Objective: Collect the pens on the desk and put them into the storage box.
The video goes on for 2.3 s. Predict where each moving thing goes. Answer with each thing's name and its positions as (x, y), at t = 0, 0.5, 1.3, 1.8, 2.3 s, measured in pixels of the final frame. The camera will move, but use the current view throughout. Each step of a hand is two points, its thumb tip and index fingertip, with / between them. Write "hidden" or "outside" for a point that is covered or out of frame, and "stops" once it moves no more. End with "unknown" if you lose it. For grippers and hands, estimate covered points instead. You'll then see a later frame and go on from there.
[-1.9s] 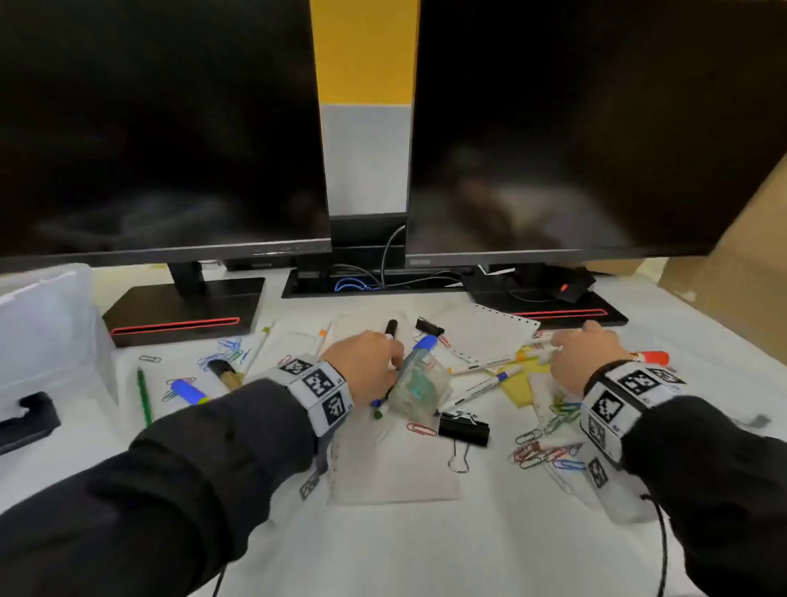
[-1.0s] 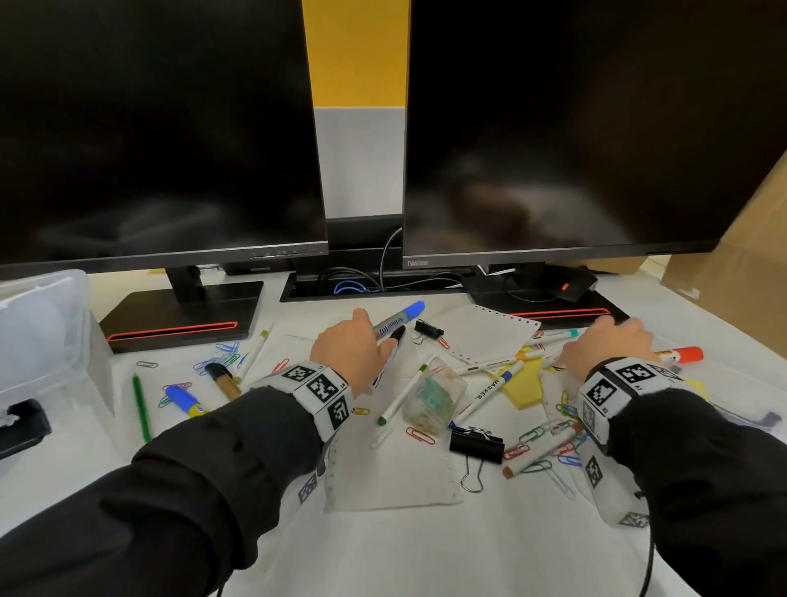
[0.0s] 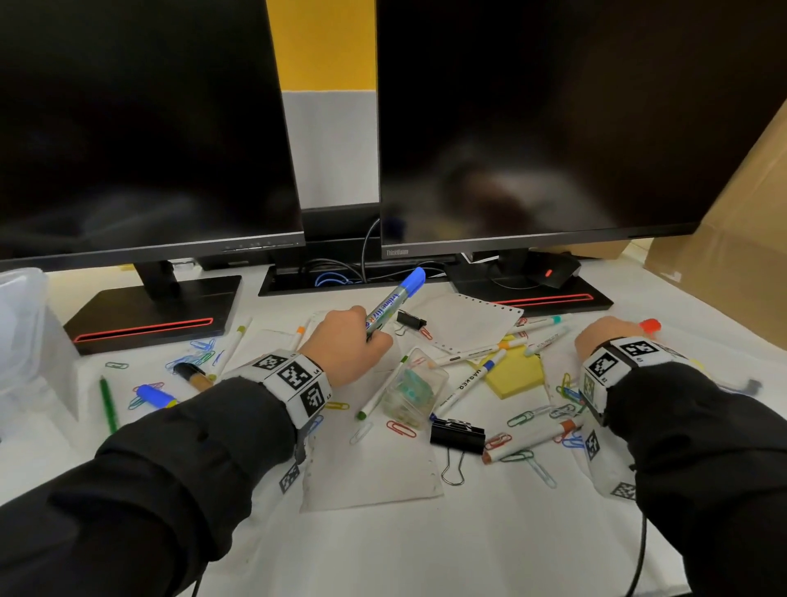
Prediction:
blue-capped whiteboard marker: (391, 303) (401, 292) (540, 335) (612, 266) (594, 270)
black-capped marker: hidden hidden (582, 335) (600, 303) (615, 279)
orange-capped white marker: (639, 329) (585, 241) (578, 320) (603, 287) (600, 287)
white marker with brown ends: (529, 441) (529, 441) (529, 441) (512, 352) (497, 348)
left hand: (382, 328)/(364, 335) (389, 320)/(374, 323) (568, 387)/(542, 369) (487, 361)/(476, 372) (480, 360)/(458, 357)
right hand: (575, 354)/(594, 349) (590, 278)/(603, 261) (527, 310)/(549, 327) (577, 302)/(594, 286) (564, 284)/(584, 292)

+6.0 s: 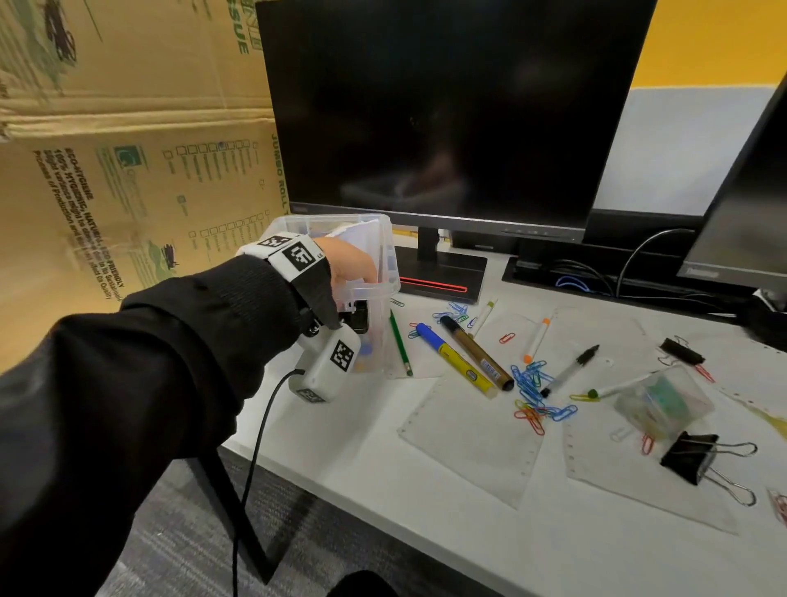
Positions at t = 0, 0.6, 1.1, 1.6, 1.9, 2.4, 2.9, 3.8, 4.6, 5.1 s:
yellow marker with blue cap: (455, 358) (455, 358) (476, 381) (461, 300) (479, 308) (536, 298) (578, 338) (598, 315) (724, 307) (721, 341)
gold marker with black cap: (476, 352) (476, 352) (476, 352) (498, 374) (530, 324) (552, 307) (594, 365) (623, 331) (719, 348) (724, 372)
black ballpoint pen: (569, 370) (569, 370) (569, 370) (569, 370) (569, 370) (569, 370) (597, 385) (643, 311) (749, 307) outside
white pen with green band: (621, 386) (621, 386) (621, 386) (621, 386) (621, 386) (621, 386) (650, 367) (706, 329) (723, 295) outside
left hand: (376, 282)/(357, 279) (478, 328)/(468, 322) (474, 351)/(462, 348) (465, 327)/(459, 321) (515, 314)/(480, 351) (559, 323)/(540, 322) (612, 376)/(577, 363) (639, 353)/(608, 331) (723, 416)/(705, 298) (692, 434)/(660, 397)

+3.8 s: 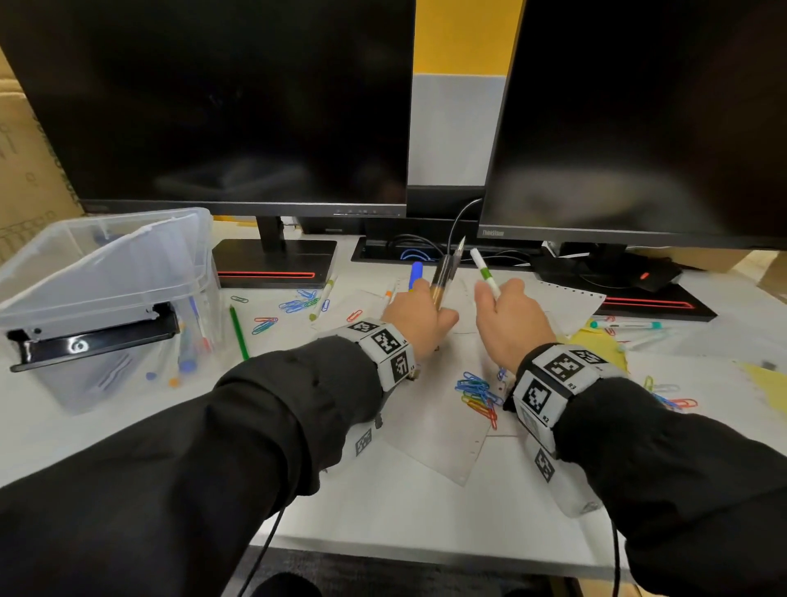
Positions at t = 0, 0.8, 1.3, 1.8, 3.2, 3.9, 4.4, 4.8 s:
yellow marker with blue cap: (414, 281) (487, 258) (484, 286) (477, 328) (484, 348) hidden hidden (480, 345)
gold marker with black cap: (438, 291) (492, 292) (494, 310) (504, 273) (485, 286) (496, 274) (498, 275) (487, 282)
black ballpoint pen: (451, 271) (507, 256) (529, 254) (513, 230) (475, 254) (481, 245) hidden hidden
white pen with green band: (488, 278) (487, 249) (526, 234) (521, 238) (489, 256) (499, 239) (511, 245) (495, 248)
white pen with orange band: (392, 292) (392, 292) (392, 292) hidden (300, 274) (448, 264) (471, 315) (464, 325)
white pen with olive band: (322, 297) (322, 297) (322, 297) hidden (351, 264) (465, 324) hidden hidden
green pencil: (239, 332) (239, 332) (239, 332) (239, 332) (239, 332) (239, 332) (239, 332) (285, 317)
left hand: (449, 307)/(428, 293) (501, 345)/(481, 253) (488, 365)/(468, 341) (448, 351)/(441, 317) (344, 298)/(334, 281) (429, 297)/(440, 291) (412, 284)/(401, 283) (296, 321)/(283, 317)
right hand: (479, 281)/(492, 296) (469, 252)/(469, 280) (490, 252)/(494, 270) (481, 261)/(485, 263) (456, 281)/(467, 287) (472, 267)/(480, 292) (473, 269)/(484, 257) (459, 284)/(465, 268)

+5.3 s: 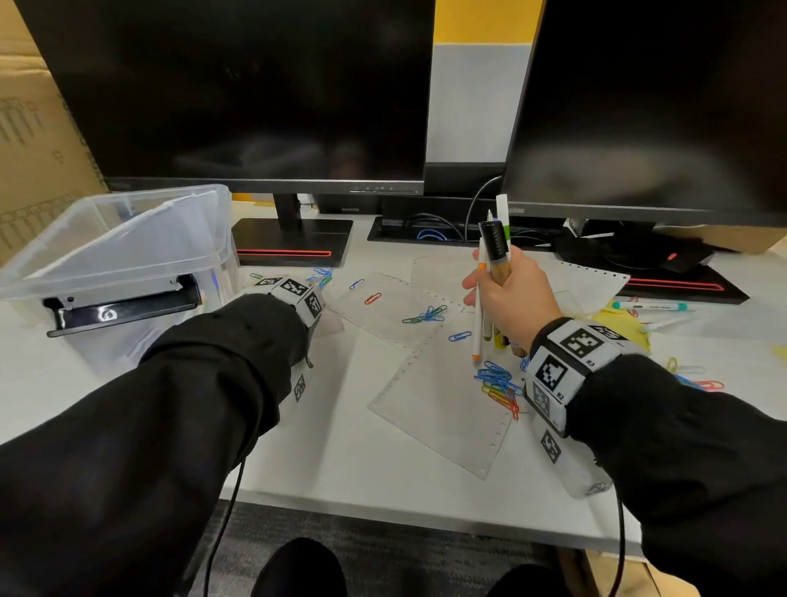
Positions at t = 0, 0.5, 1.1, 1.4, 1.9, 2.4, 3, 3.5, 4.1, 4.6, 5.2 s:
yellow marker with blue cap: (498, 322) (500, 299) (503, 266) (505, 248) (480, 251) (462, 253) (465, 260) (465, 262) (466, 262) (444, 254) (410, 242)
gold marker with black cap: (498, 263) (503, 256) (516, 250) (527, 248) (528, 251) (473, 250) (475, 260) (479, 264) (479, 265) (479, 190) (407, 214)
black ballpoint pen: hidden hidden hidden (531, 216) (519, 230) hidden hidden hidden hidden (467, 181) (454, 211)
white pen with green band: (505, 228) (508, 213) (530, 200) (551, 196) (565, 218) (510, 228) hidden hidden hidden (505, 175) (434, 182)
white pen with orange band: (480, 304) (482, 257) (492, 290) (490, 256) hidden hidden hidden hidden hidden hidden hidden
green pencil: (367, 263) (454, 239) (494, 233) (505, 224) (539, 229) (483, 223) (486, 230) (484, 235) (487, 237) hidden hidden
white pen with teal band: (652, 305) (652, 305) (652, 305) (652, 305) (652, 305) (652, 305) (652, 305) (652, 305) (635, 251) (619, 203) (435, 249)
white pen with gray band: (665, 322) (665, 322) (665, 322) (665, 322) (665, 322) (667, 326) (668, 330) (643, 284) (625, 288) (712, 192) (519, 259)
left hand: (327, 300)/(313, 281) (451, 260)/(443, 264) (485, 256)/(477, 267) (519, 319)/(502, 238) (514, 281)/(495, 248) (452, 268)/(440, 247) (453, 277)/(444, 249) (456, 279)/(447, 252) (461, 280)/(453, 251) (500, 226)/(486, 229) (452, 247)/(442, 251)
right hand: (473, 269)/(472, 250) (469, 249)/(475, 251) (485, 229)/(484, 236) (490, 224)/(491, 237) (475, 238)/(473, 237) (674, 277)/(673, 283) (661, 332)/(697, 330) (649, 297)/(635, 294) (625, 295)/(623, 288) (687, 168)/(682, 167) (455, 227)/(454, 243)

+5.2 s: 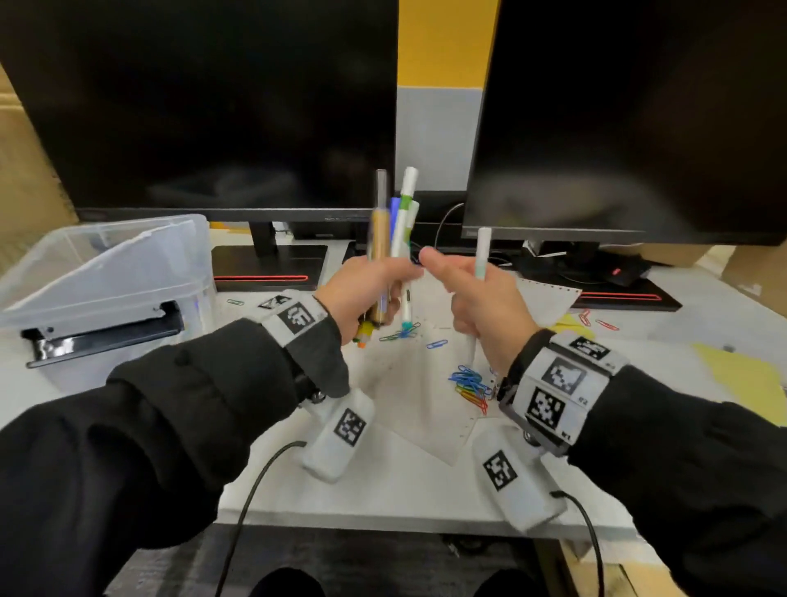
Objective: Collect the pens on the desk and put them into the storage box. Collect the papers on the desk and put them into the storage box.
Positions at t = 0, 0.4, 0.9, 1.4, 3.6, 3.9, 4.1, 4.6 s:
yellow marker with blue cap: (384, 265) (399, 269) (418, 274) (439, 280) hidden hidden hidden hidden
gold marker with black cap: (380, 240) (426, 273) (427, 281) (445, 280) hidden hidden hidden hidden
black ballpoint pen: (423, 236) (415, 257) hidden hidden hidden hidden hidden hidden
white pen with green band: (403, 212) (449, 254) (471, 252) (473, 273) hidden hidden hidden hidden
white pen with teal band: (407, 271) (426, 349) hidden hidden hidden hidden hidden hidden
white pen with gray band: (480, 277) (457, 270) hidden hidden hidden hidden hidden hidden
white perforated paper sheet: (421, 400) (421, 400) (421, 400) (421, 400) (421, 400) (421, 400) (421, 399) (411, 382)
white perforated paper sheet: hidden hidden hidden hidden (268, 344) (307, 356) (325, 356) (336, 353)
left hand: (422, 268)/(413, 272) (446, 348)/(444, 335) (442, 363)/(430, 350) (435, 341)/(428, 319) (326, 289)/(325, 293) (332, 355)/(316, 338) (347, 361)/(343, 339) (349, 355)/(353, 335)
right hand: (423, 251)/(424, 265) (395, 277)/(405, 279) (405, 261)/(413, 260) (393, 269)/(395, 273) unknown

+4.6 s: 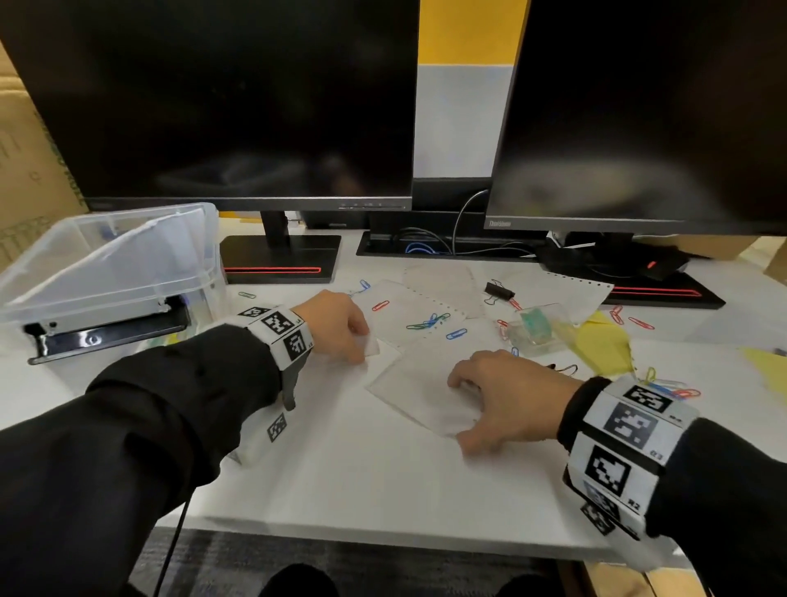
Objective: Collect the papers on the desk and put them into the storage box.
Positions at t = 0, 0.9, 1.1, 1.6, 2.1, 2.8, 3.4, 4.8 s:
white perforated paper sheet: (430, 384) (482, 308) (479, 313) (476, 311) (473, 313) (463, 304) (442, 301) (466, 260)
white perforated paper sheet: (350, 351) (341, 349) (339, 361) (343, 367) (352, 365) (331, 338) (333, 345) (440, 322)
left hand: (364, 354)/(368, 331) (351, 371)/(342, 323) (361, 378)/(345, 325) (375, 388)/(352, 357) (377, 375)/(368, 370) (362, 273)/(369, 276) (329, 367)/(329, 346) (453, 275)/(444, 242)
right hand: (456, 442)/(448, 388) (506, 312)/(516, 201) (507, 320)/(493, 227) (511, 318)/(498, 247) (501, 311)/(491, 249) (467, 303)/(466, 245) (454, 304)/(449, 244) (545, 283)/(592, 214)

